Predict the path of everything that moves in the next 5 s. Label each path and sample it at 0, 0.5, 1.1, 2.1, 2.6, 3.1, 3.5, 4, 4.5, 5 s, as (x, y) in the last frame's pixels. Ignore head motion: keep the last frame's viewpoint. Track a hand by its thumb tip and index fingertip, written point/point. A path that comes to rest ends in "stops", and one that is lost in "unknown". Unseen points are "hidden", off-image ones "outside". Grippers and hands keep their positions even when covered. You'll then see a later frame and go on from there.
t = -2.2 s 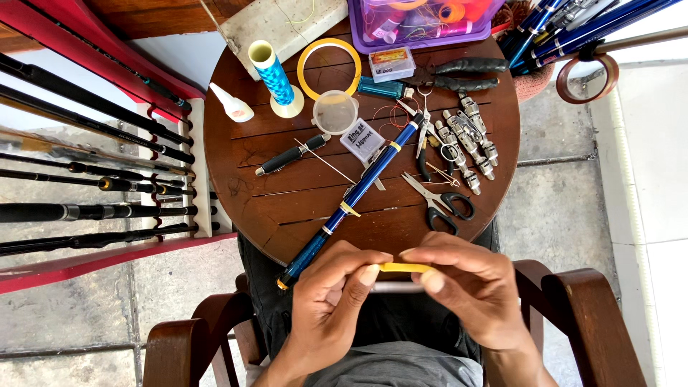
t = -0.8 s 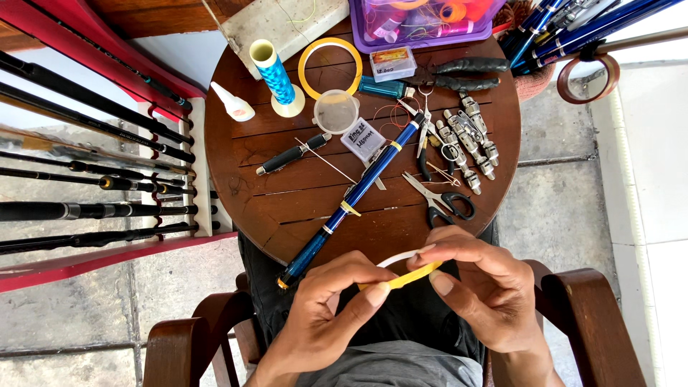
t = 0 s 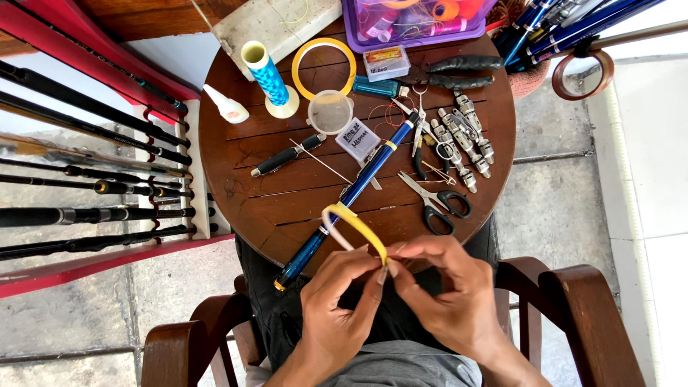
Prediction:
thin yellow tape roll: (355, 234) (342, 237) (341, 233) (378, 273) (384, 275) (386, 278) (384, 272) (368, 285) (380, 291) (355, 271)
left hand: (381, 272)/(383, 263) (365, 266)/(369, 257) (364, 263)/(369, 253) (365, 289)/(377, 282) (365, 287)/(369, 287) (352, 281)/(359, 278) (370, 278)/(376, 279) (386, 288)/(390, 245) (397, 287)/(413, 282) (319, 247)/(350, 246)
right hand: (390, 270)/(400, 254) (377, 258)/(402, 254) (379, 257)/(403, 252) (388, 267)/(402, 252) (412, 251)/(415, 245) (437, 236)/(445, 224) (425, 247)/(434, 229) (408, 264)/(412, 251) (406, 262)/(432, 246) (552, 159)/(557, 165)

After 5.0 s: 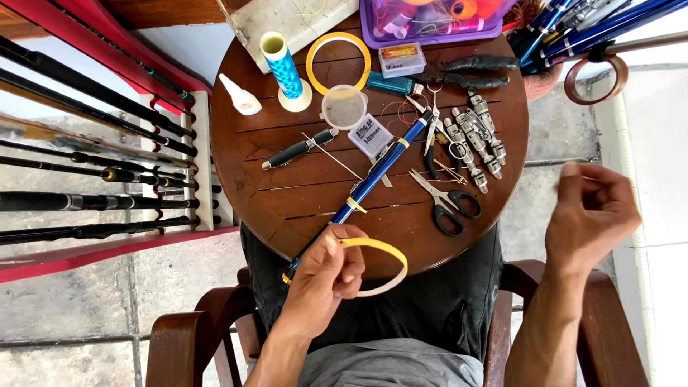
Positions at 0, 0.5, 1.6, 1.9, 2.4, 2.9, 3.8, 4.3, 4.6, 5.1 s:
thin yellow tape roll: (371, 267) (383, 256) (400, 216) (408, 214) (424, 217) (406, 212) (403, 209) (410, 206) (381, 219) (396, 215)
left hand: (336, 241)/(366, 242) (299, 220)/(391, 240) (376, 248)/(396, 249) (377, 247)/(399, 244) (393, 257)/(396, 252) (391, 255)/(393, 247) (393, 247)/(394, 234) (393, 249)/(397, 246) (392, 253)/(399, 251) (391, 251)/(391, 234)
right hand: (571, 163)/(576, 169) (561, 175)/(571, 164) (386, 271)/(389, 253) (393, 269)/(396, 253) (415, 270)/(408, 269) (403, 278)/(417, 257) (407, 267)/(421, 240) (407, 263)/(424, 250) (409, 256)/(444, 255) (412, 255)/(417, 242)

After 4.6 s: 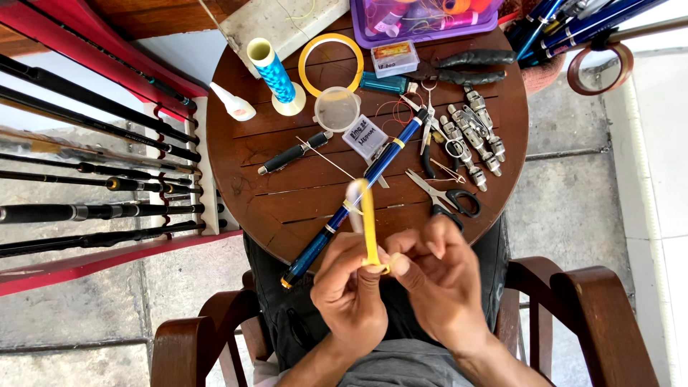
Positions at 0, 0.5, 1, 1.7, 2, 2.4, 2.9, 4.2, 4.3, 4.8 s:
thin yellow tape roll: (365, 224) (381, 219) (394, 229) (379, 241) (385, 255) (375, 238) (371, 230) (232, 233) (224, 238) (236, 237)
left hand: (376, 259)/(384, 255) (376, 256)/(377, 238) (375, 266)/(386, 267) (390, 262)/(385, 258) (383, 264)/(383, 263) (378, 266)/(379, 259) (384, 259)/(386, 254) (209, 251)/(218, 244) (203, 255)/(210, 248) (214, 253)/(226, 243)
right hand: (394, 261)/(430, 258) (397, 260)/(402, 247) (409, 273)/(416, 268) (395, 275)/(402, 262) (408, 266)/(409, 252) (392, 269)/(397, 265) (397, 265)/(402, 248) (398, 175)/(399, 169) (390, 174)/(387, 168) (392, 193)/(397, 184)

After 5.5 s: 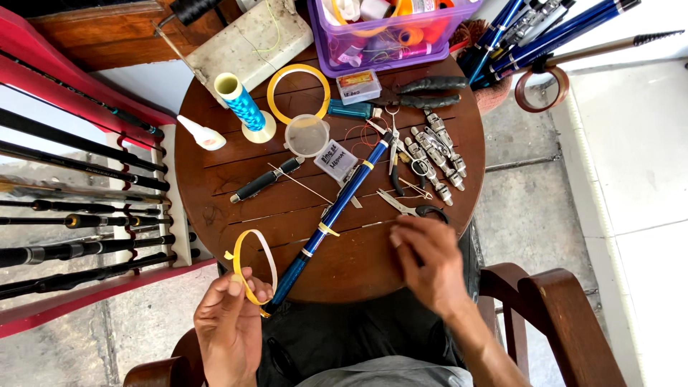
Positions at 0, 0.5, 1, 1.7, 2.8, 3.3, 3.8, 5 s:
thin yellow tape roll: (255, 268) (265, 266) (265, 267) (296, 261) (378, 245) (371, 239) (372, 238) (359, 232)
metal nail clipper: (439, 145) (439, 145) (439, 145) (442, 142) (399, 249) (396, 258) (397, 253) (414, 259)
left hand: (235, 287)/(243, 274) (245, 285)/(257, 271) (247, 283)/(259, 271) (280, 283)/(284, 268) (354, 247)/(366, 241) (352, 246)/(360, 234) (353, 244)/(361, 234) (339, 245)/(345, 232)
right hand: (394, 239)/(394, 229) (424, 208)/(426, 194) (390, 188)/(405, 169) (428, 141)/(436, 136) (405, 270)/(422, 239) (397, 279)/(415, 252) (400, 268)/(420, 249) (418, 278)/(432, 250)

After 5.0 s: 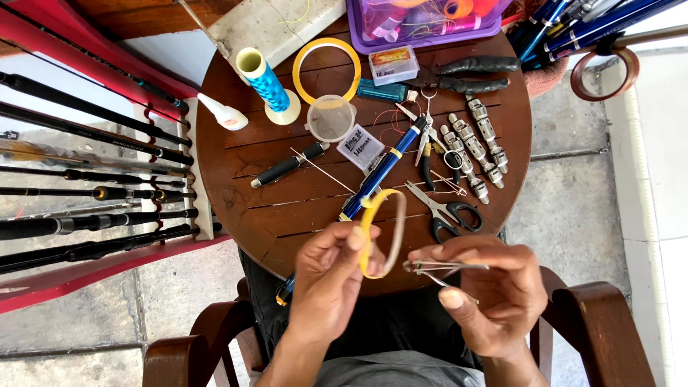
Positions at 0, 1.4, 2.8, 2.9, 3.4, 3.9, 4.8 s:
thin yellow tape roll: (383, 233) (284, 261) (335, 283) (338, 285) (353, 293) (386, 294) (400, 285)
metal nail clipper: (444, 270) (405, 226) stops
small flat cutter blade: (378, 190) (376, 209) (360, 279) (364, 280) (473, 292) (412, 213) (400, 275)
left hand: (360, 247)/(367, 232) (257, 268)/(273, 260) (304, 277)/(325, 271) (305, 278)/(324, 276) (331, 281)/(347, 284) (380, 267)/(403, 278) (376, 276)/(386, 272)
right hand: (447, 292)/(466, 262) (346, 270)/(372, 234) (382, 310)/(370, 301) (390, 303)/(379, 300) (475, 318)/(478, 303) (432, 234)/(423, 239) (429, 286)/(423, 278)

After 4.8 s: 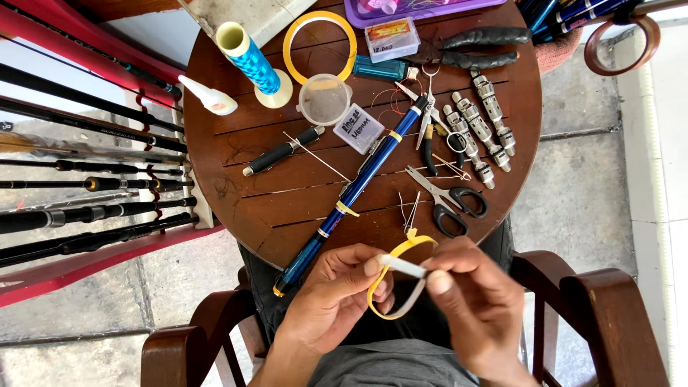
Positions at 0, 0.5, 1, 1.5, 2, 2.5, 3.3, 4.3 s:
small flat cutter blade: (402, 267) (388, 257) (388, 256) (390, 255) (394, 255) (394, 250) (400, 257) (395, 251)
left hand: (377, 267)/(388, 262) (383, 265)/(393, 274) (383, 263)/(392, 270) (383, 262)/(392, 269) (388, 263)/(395, 269) (387, 262)/(398, 260) (388, 261)/(405, 252) (383, 258)/(394, 256)
right hand: (434, 278)/(427, 270) (418, 276)/(410, 261) (420, 279)/(409, 262) (420, 277)/(409, 261) (424, 278)/(411, 266) (422, 275)/(408, 259) (429, 284)/(416, 267) (423, 277)/(411, 259)

